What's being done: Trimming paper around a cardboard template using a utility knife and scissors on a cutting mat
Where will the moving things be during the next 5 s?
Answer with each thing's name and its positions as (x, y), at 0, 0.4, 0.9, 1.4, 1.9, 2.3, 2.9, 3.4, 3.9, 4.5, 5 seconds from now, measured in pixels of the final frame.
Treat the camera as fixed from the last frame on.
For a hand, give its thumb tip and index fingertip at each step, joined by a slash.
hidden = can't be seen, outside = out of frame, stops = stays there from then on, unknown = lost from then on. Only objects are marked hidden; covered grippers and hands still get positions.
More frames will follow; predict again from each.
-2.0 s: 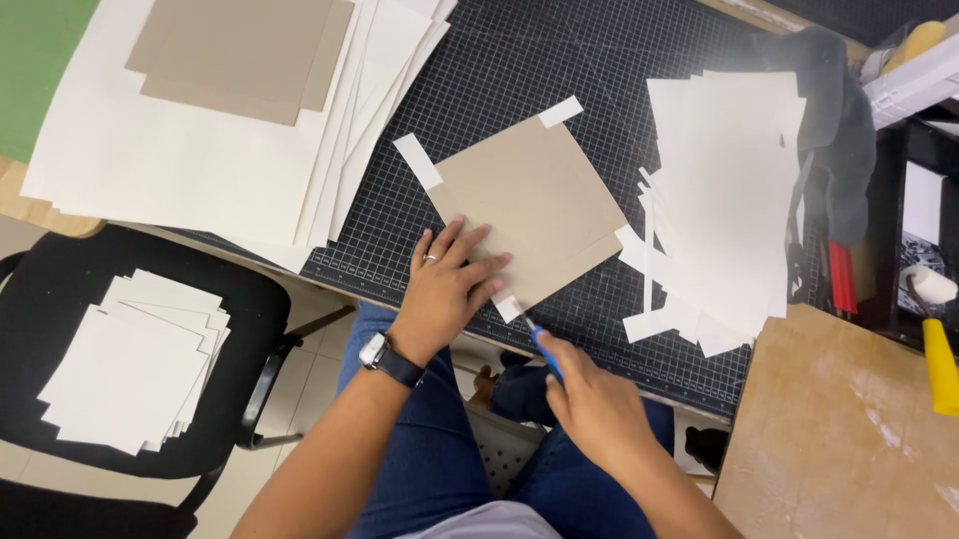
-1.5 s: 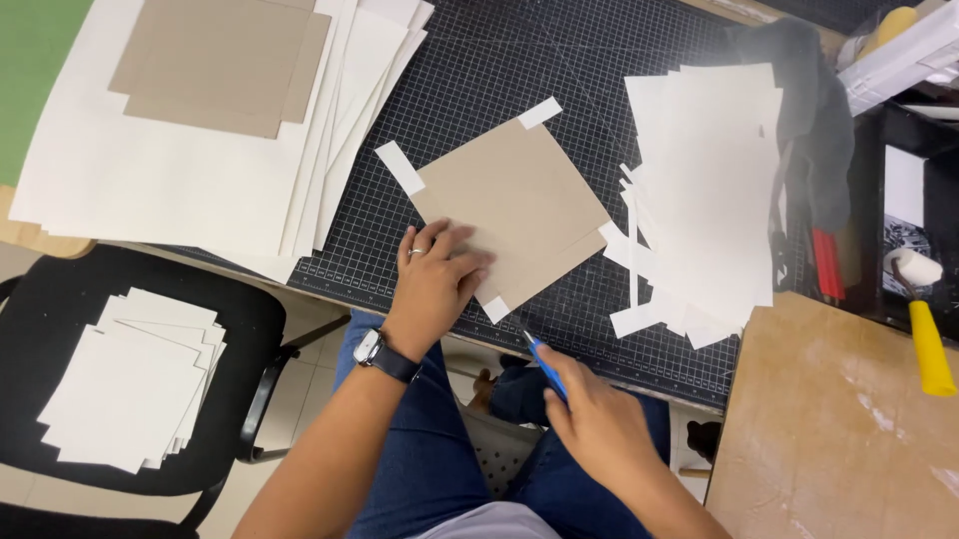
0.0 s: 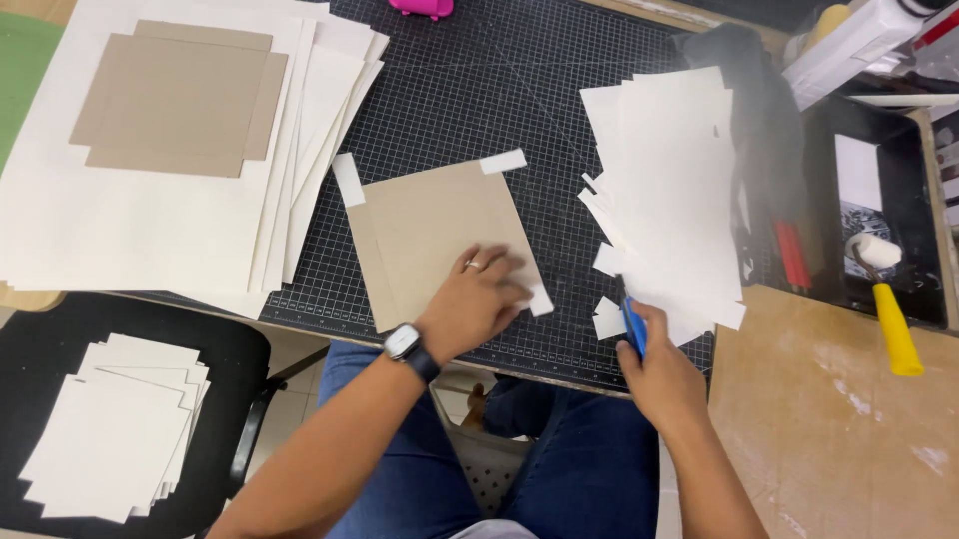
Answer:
brown cardboard template with white paper backing: (442, 247) (439, 256) (438, 256) (438, 255) (438, 256) (440, 257) (453, 228) stops
blue utility knife: (634, 323) (551, 353) (547, 352) (549, 362) (566, 356) (555, 274) (516, 338) (492, 354) (478, 339) (496, 354) (546, 377)
small white paper scrap: (539, 301) (533, 311) (532, 311) (532, 311) (532, 312) (533, 311) (440, 328) (444, 327) (444, 327) (443, 327) (510, 337)
white paper strip: (503, 162) (507, 172) (506, 171) (505, 172) (505, 170) (508, 173) (560, 245) stops
left hand: (514, 315)/(522, 300) (514, 321)/(512, 307) (512, 320)/(512, 308) (516, 317)/(507, 308) (514, 317)/(511, 306) (414, 277)/(384, 251) (436, 257)/(446, 240) (439, 322)/(434, 295) (436, 322)/(431, 295) (437, 321)/(431, 295) (421, 310)/(429, 296)
right hand: (625, 348)/(636, 313) (544, 377)/(549, 334) (540, 376)/(543, 335) (552, 393)/(545, 348) (564, 384)/(563, 343) (542, 300)/(555, 261) (506, 361)/(510, 319) (488, 375)/(483, 336) (485, 376)/(478, 334) (511, 393)/(498, 349) (547, 404)/(540, 359)

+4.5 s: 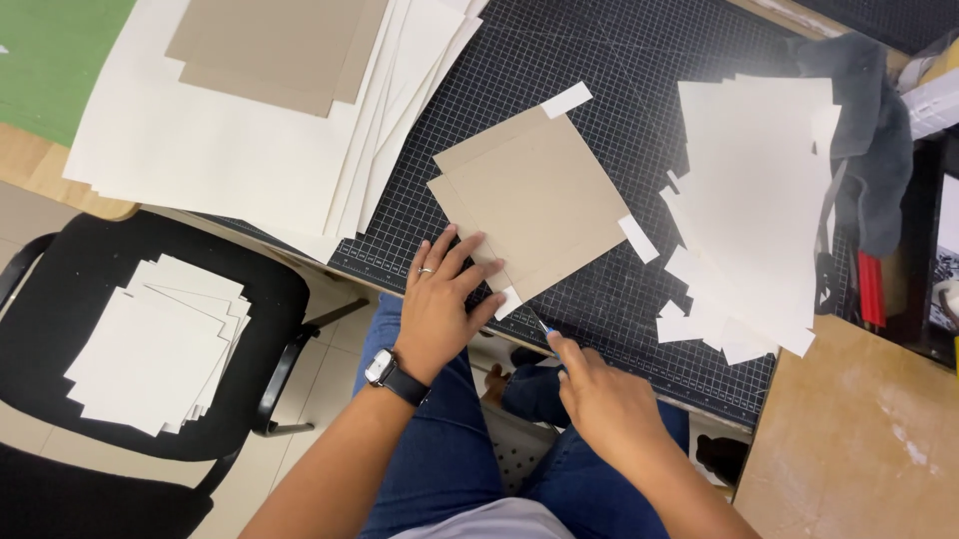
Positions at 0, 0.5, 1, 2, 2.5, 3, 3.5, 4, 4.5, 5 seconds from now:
brown cardboard template with white paper backing: (529, 205) (531, 204) (523, 201) (510, 231) (509, 231) (520, 233) (540, 208) stops
blue utility knife: (553, 338) (601, 370) (696, 358) (620, 336) (617, 350) (645, 272) (596, 326) (570, 336) (557, 318) (572, 332)
small white paper scrap: (508, 302) (569, 324) hidden hidden hidden hidden hidden hidden hidden hidden
white paper strip: (638, 238) (641, 240) (636, 246) (601, 296) (602, 304) (611, 308) (510, 313) stops
left hand: (502, 296)/(501, 268) (491, 282)/(499, 269) (613, 258)/(625, 242) (578, 305)/(570, 299) (580, 299)/(569, 295) (499, 253)/(476, 225) (530, 224)/(544, 202) (520, 298)/(519, 270) stops
right hand: (563, 380)/(555, 334) (599, 397)/(597, 351) (683, 373)/(697, 342) (614, 356)/(615, 324) (620, 375)/(614, 345) (633, 293)/(650, 262) (588, 348)/(596, 312) (568, 362)/(563, 325) (565, 352)/(555, 317) (583, 372)/(572, 330)

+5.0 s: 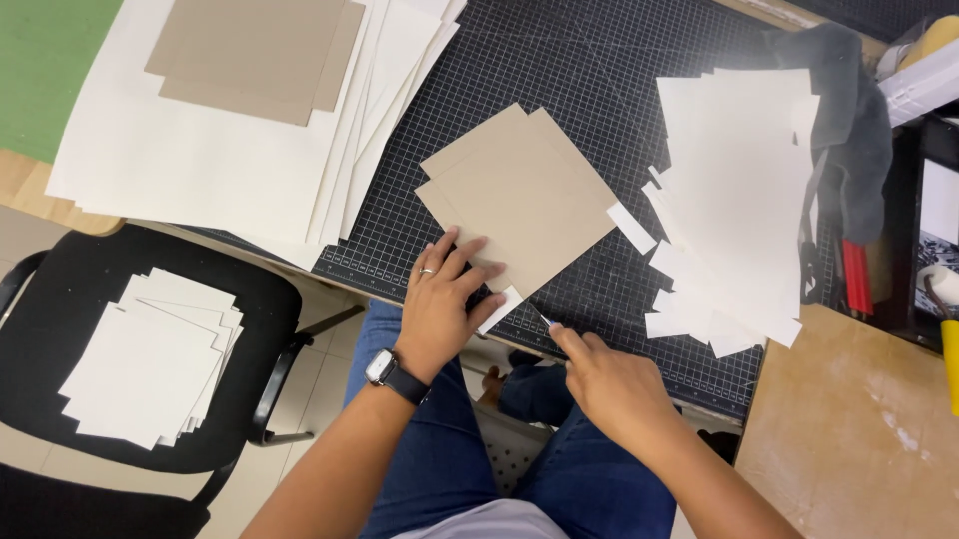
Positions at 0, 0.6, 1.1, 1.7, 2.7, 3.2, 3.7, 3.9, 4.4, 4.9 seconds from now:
brown cardboard template with white paper backing: (515, 204) (520, 199) (494, 221) (487, 233) (491, 237) (522, 208) stops
blue utility knife: (556, 329) (642, 362) (658, 349) (600, 333) (640, 342) (582, 315) (553, 344) stops
white paper strip: (501, 310) (614, 318) (631, 313) (653, 307) stops
left hand: (504, 296)/(500, 271) (513, 266)/(519, 250) (576, 276)/(594, 267) (558, 300)/(554, 283) (540, 290)/(539, 270) (490, 159)/(482, 132) (506, 303)/(497, 277) stops
right hand: (568, 369)/(556, 327) (638, 382)/(639, 341) (644, 358)/(659, 325) (596, 351)/(596, 321) (626, 353)/(634, 326) (567, 324)/(582, 291) (545, 361)/(546, 323) stops

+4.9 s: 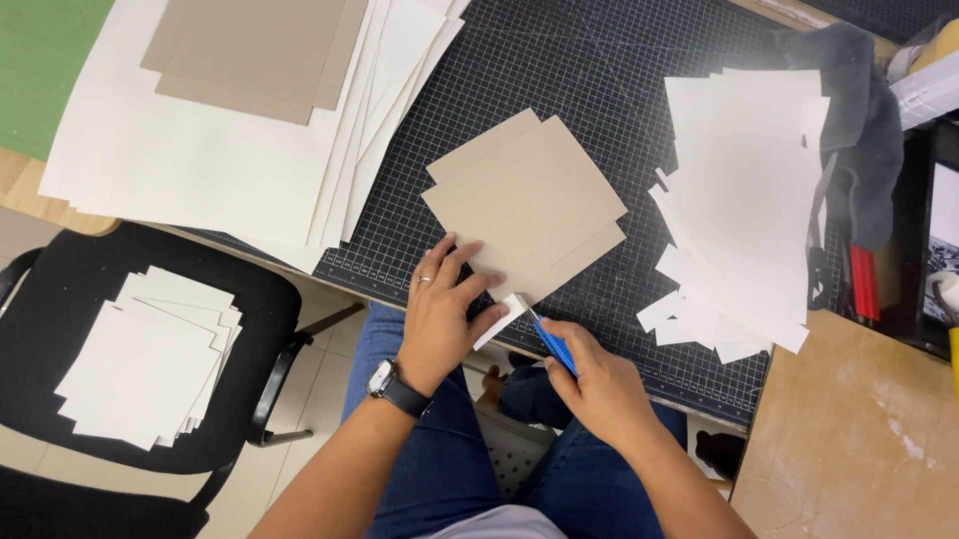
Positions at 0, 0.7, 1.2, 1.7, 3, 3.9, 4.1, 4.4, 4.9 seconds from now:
brown cardboard template with white paper backing: (523, 208) (524, 209) (525, 207) (523, 210) (524, 247) (536, 247) (530, 250) stops
blue utility knife: (554, 346) (555, 346) (540, 325) (571, 363) (631, 294) (690, 269) (686, 291) stops
large black-handled scissors: hidden hidden hidden hidden hidden hidden hidden (816, 267) (853, 259)
left hand: (507, 307)/(498, 282) (508, 308)/(499, 283) (509, 306)/(500, 282) (506, 307)/(499, 283) (474, 284)/(450, 236) (529, 280)/(525, 245) (488, 273)/(466, 230) (504, 277)/(466, 222) (499, 291)/(469, 237)
right hand: (550, 364)/(545, 323) (551, 364)/(547, 326) (548, 364)/(541, 323) (573, 386)/(563, 345) (627, 282)/(650, 262) (660, 285)/(674, 259) (825, 283)/(837, 267) (838, 279)/(829, 286) (910, 284)/(894, 289)

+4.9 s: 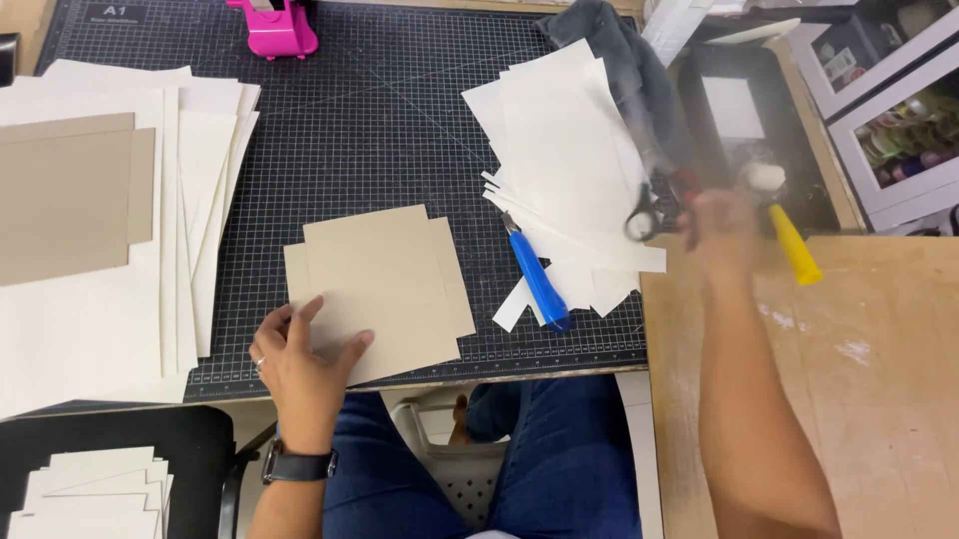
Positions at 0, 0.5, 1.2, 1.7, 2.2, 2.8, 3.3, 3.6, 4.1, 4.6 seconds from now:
brown cardboard template with white paper backing: (379, 295) (379, 295) (373, 299) (389, 290) (288, 342) (297, 336) (301, 331) (294, 330) (292, 332) (283, 334)
large black-handled scissors: (658, 187) (593, 191) (542, 236) (454, 254) (459, 272) (473, 305) (475, 372) (469, 380) (466, 384) (457, 387)
left hand: (370, 340)/(321, 303) (348, 331)/(308, 309) (280, 321)/(280, 302) (344, 291)/(332, 282) (237, 369)/(235, 363) (249, 389)/(236, 380) (250, 395)/(242, 360) (245, 397)/(231, 358) (244, 398)/(226, 358) (241, 401)/(221, 361)
right hand: (704, 191)/(698, 200) (602, 246)/(624, 235) (540, 304)/(542, 304) (483, 310)/(486, 309) (488, 333)/(501, 308) (498, 365)/(502, 350) (489, 471)/(501, 409) (486, 480)/(516, 426) (482, 483)/(516, 428) (473, 484)/(515, 437)

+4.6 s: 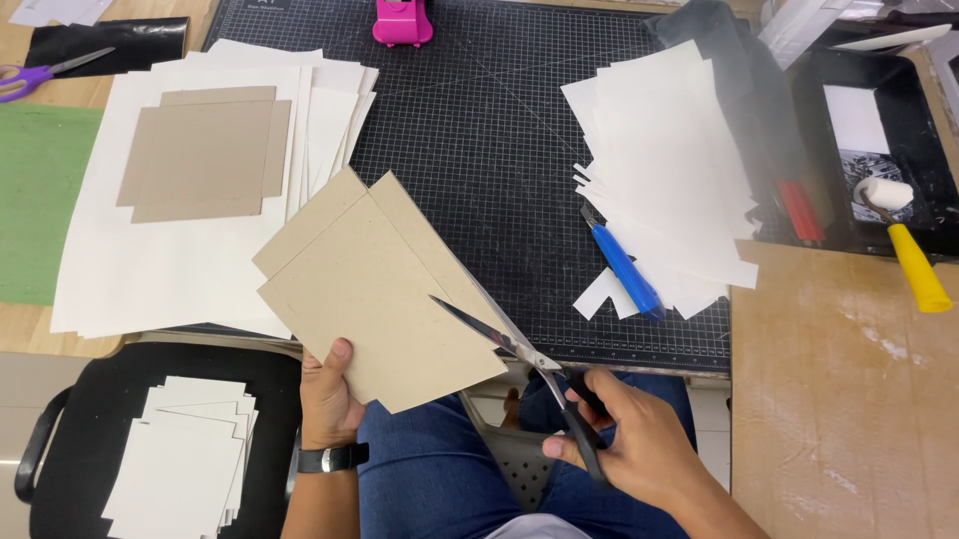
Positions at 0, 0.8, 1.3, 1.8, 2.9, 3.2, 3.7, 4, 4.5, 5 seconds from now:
brown cardboard template with white paper backing: (381, 290) (406, 292) (428, 293) (471, 288) (318, 231) (317, 233) (313, 235) (317, 240) (312, 240) (306, 237)
large black-handled scissors: (536, 359) (549, 325) (637, 250) (642, 235) (500, 329) (488, 330) (480, 331) stops
left hand: (342, 342)/(326, 307) (372, 344)/(363, 311) (387, 341)/(373, 308) (524, 457)/(530, 422) (442, 297)/(434, 280) (428, 300)/(419, 260) (422, 304)/(430, 276) (420, 310)/(429, 285) (416, 306)/(426, 290) (418, 309)/(435, 288)
right hand: (545, 451)/(588, 415) (551, 404)/(580, 379) (565, 333)/(580, 307) (551, 296)/(574, 277) (487, 415)/(539, 380) (476, 415)/(530, 380) (465, 412)/(526, 381) stops

